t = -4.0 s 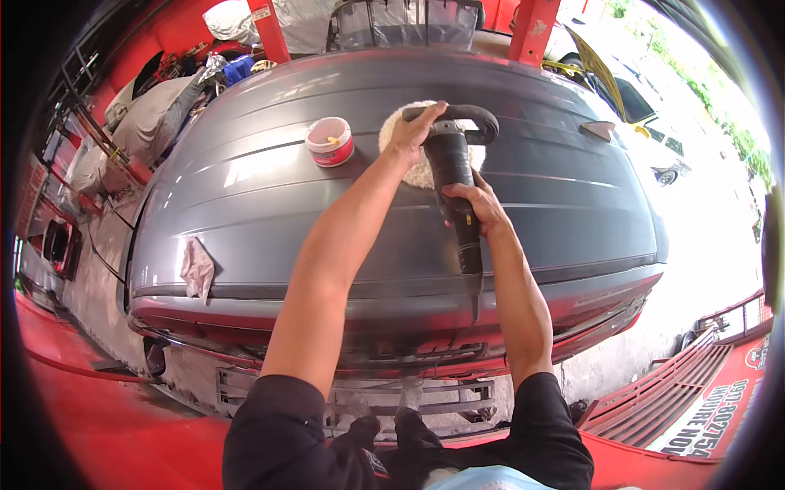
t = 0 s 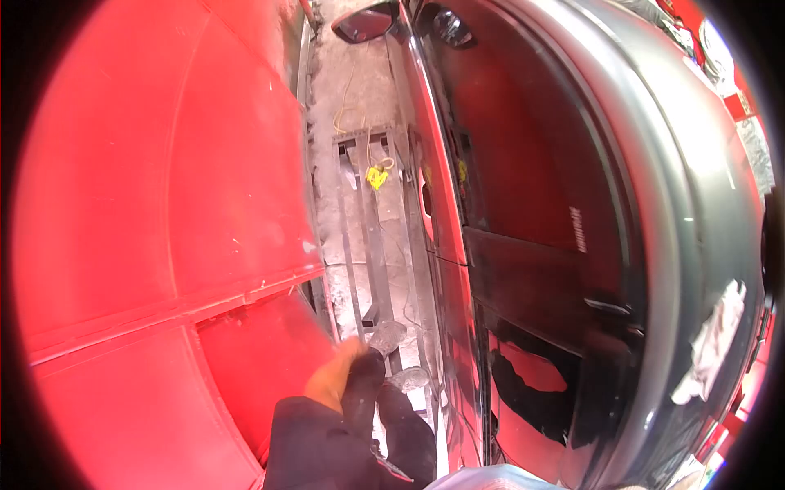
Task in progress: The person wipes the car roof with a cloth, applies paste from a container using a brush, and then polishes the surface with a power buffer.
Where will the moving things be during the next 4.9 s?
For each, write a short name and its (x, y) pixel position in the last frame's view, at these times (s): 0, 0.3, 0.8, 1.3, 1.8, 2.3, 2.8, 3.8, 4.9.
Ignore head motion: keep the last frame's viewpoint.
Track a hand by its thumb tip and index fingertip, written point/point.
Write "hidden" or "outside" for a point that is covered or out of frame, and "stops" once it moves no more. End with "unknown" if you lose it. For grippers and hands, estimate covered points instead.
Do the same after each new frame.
pale pink cloth: (713, 342) (713, 342) (713, 354) (715, 235) (715, 226) (714, 216) (714, 222) (711, 228) (714, 214)
red and white paste tub: hidden hidden hidden hidden hidden hidden (753, 257) (766, 269) (766, 269)
left hand: (369, 342)/(357, 340) (346, 358)/(346, 348) (717, 408)/(743, 377) (737, 309)/(748, 278) unknown

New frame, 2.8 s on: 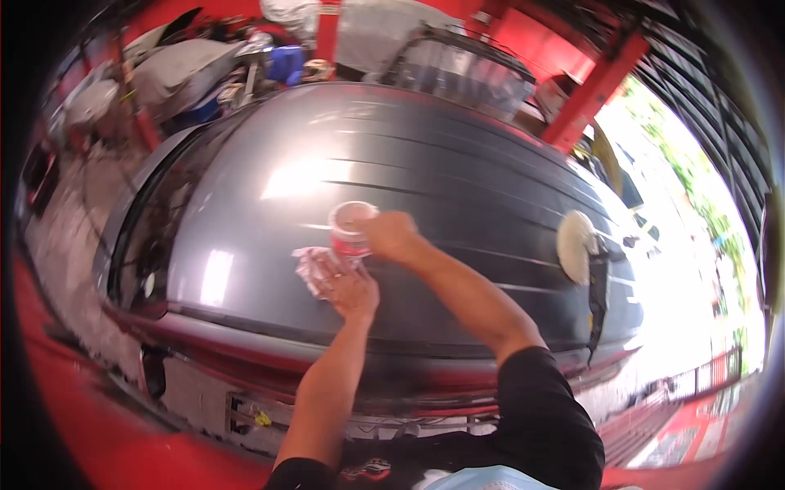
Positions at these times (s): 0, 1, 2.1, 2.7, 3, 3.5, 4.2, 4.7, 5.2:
yellow-handled brush: hidden (382, 199) (468, 223) (512, 210) (522, 215) (549, 202) (471, 179) (485, 183) (393, 208)
right hand: (372, 236)/(362, 224) (403, 198)/(399, 195) (491, 238)/(482, 232) (524, 220)/(520, 217) (537, 223)/(534, 223) (547, 207)/(549, 207) (480, 191)/(482, 185) (495, 198)/(497, 190) (429, 215)/(420, 209)

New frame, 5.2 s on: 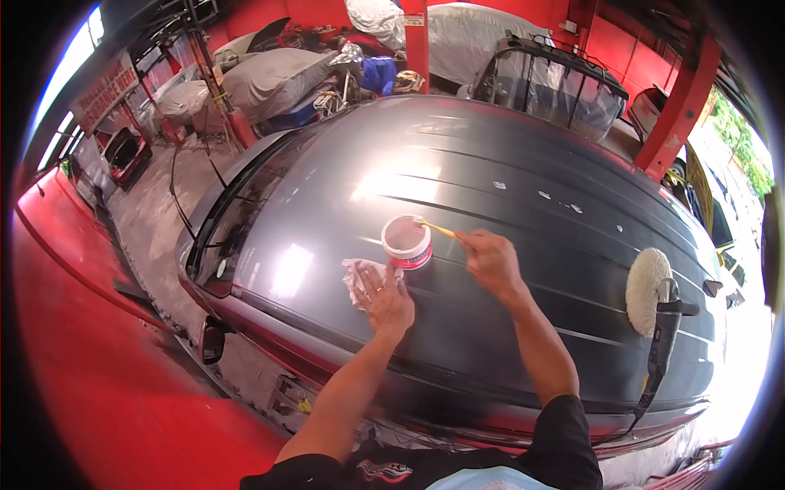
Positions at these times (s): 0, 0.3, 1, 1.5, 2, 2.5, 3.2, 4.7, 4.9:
yellow-handled brush: (440, 229) (410, 242) (617, 269) (551, 233) (489, 205) (603, 252) (406, 242) (465, 237) (410, 237)
right hand: (468, 241)/(460, 234) (420, 236)/(422, 236) (613, 282)/(614, 281) (553, 252)/(557, 248) (499, 226)/(500, 220) (604, 272)/(609, 264) (418, 235)/(420, 235) (480, 261)/(476, 246) (432, 246)/(428, 240)

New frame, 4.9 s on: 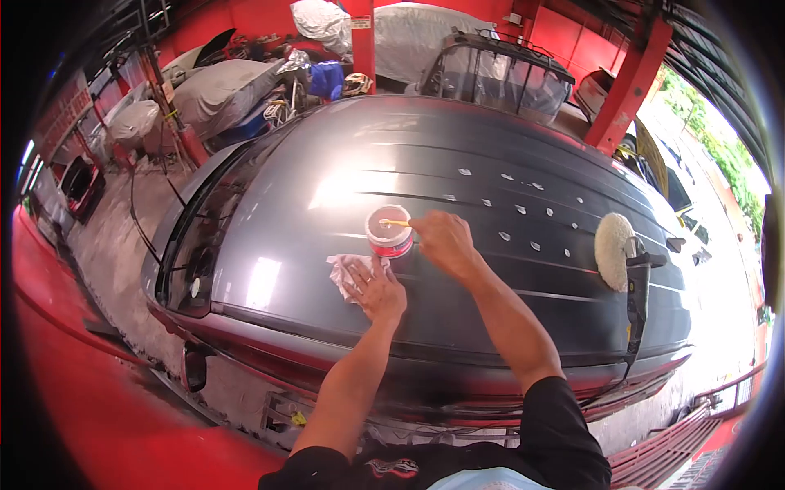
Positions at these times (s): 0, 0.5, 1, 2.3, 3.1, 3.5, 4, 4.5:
pale pink cloth: (351, 276) (345, 274) (405, 282) (339, 278) (394, 286) (407, 295) (372, 289) (323, 281)
yellow-handled brush: (399, 223) (398, 201) (589, 295) (391, 224) (574, 339) (551, 335) (462, 327) (425, 258)
right hand: (421, 229)/(415, 224) (409, 209)/(410, 206) (589, 314)/(593, 303) (407, 229)/(403, 221) (572, 359)/(579, 348) (556, 358)/(561, 344) (470, 354)/(473, 337) (436, 286)/(438, 269)

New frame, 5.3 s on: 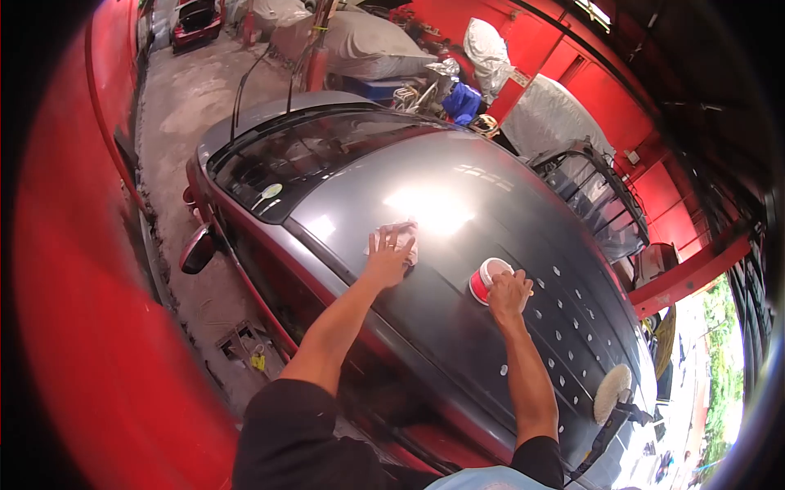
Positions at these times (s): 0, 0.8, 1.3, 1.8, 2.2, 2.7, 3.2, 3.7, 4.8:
power buffer with wool pad: (618, 412) (618, 412) (618, 412) (618, 412) (618, 412) (618, 412) (618, 412) (614, 414) (572, 448)
pale pink cloth: (396, 241) (365, 258) (382, 269) (391, 267) stops
red and white paste tub: (491, 281) (403, 235) stops
left hand: (410, 268)/(407, 243) (379, 287)/(363, 264) (384, 286)/(374, 265) (460, 336)/(450, 321) (443, 344)/(434, 329) (456, 355)/(445, 336) (450, 349)/(441, 333) (627, 413)/(626, 389) (595, 446)/(590, 445)
right hand: (495, 282)/(496, 281) (393, 269)/(403, 251) outside outside outside outside outside (587, 452)/(585, 450) outside/(531, 487)

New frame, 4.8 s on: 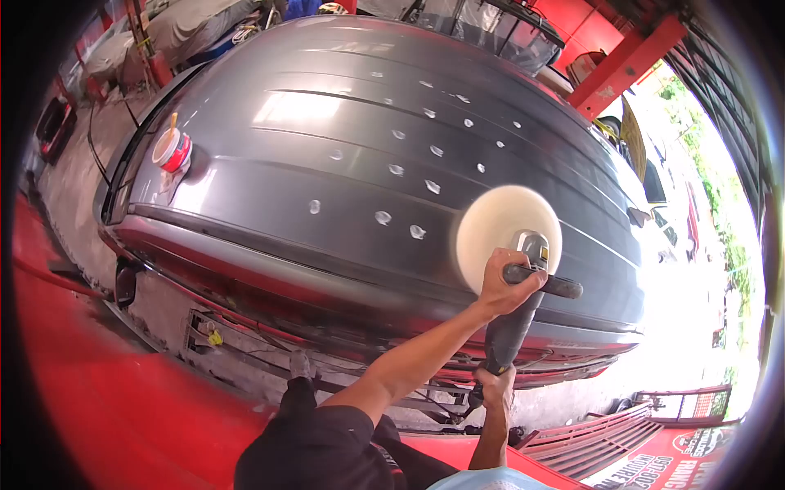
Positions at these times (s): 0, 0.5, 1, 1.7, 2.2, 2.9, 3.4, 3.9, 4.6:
power buffer with wool pad: (518, 282) (438, 248) (296, 215) (471, 257) (552, 286) (410, 214) (298, 182) (345, 183) (566, 257)
left hand: (539, 270)/(528, 270) (423, 233)/(413, 240) (242, 202)/(251, 203) (456, 224)/(460, 221) (580, 255)/(572, 266) (388, 163)/(393, 182) (241, 136)/(251, 152) (309, 108)/(315, 107) (605, 209)/(590, 223)
right hand: (477, 368)/(484, 358) (416, 350)/(428, 335) (315, 310)/(334, 286) (445, 350)/(464, 331) (514, 365)/(520, 355) (403, 321)/(417, 301) (319, 272)/(336, 254) (360, 282)/(393, 245) (557, 319)/(578, 305)

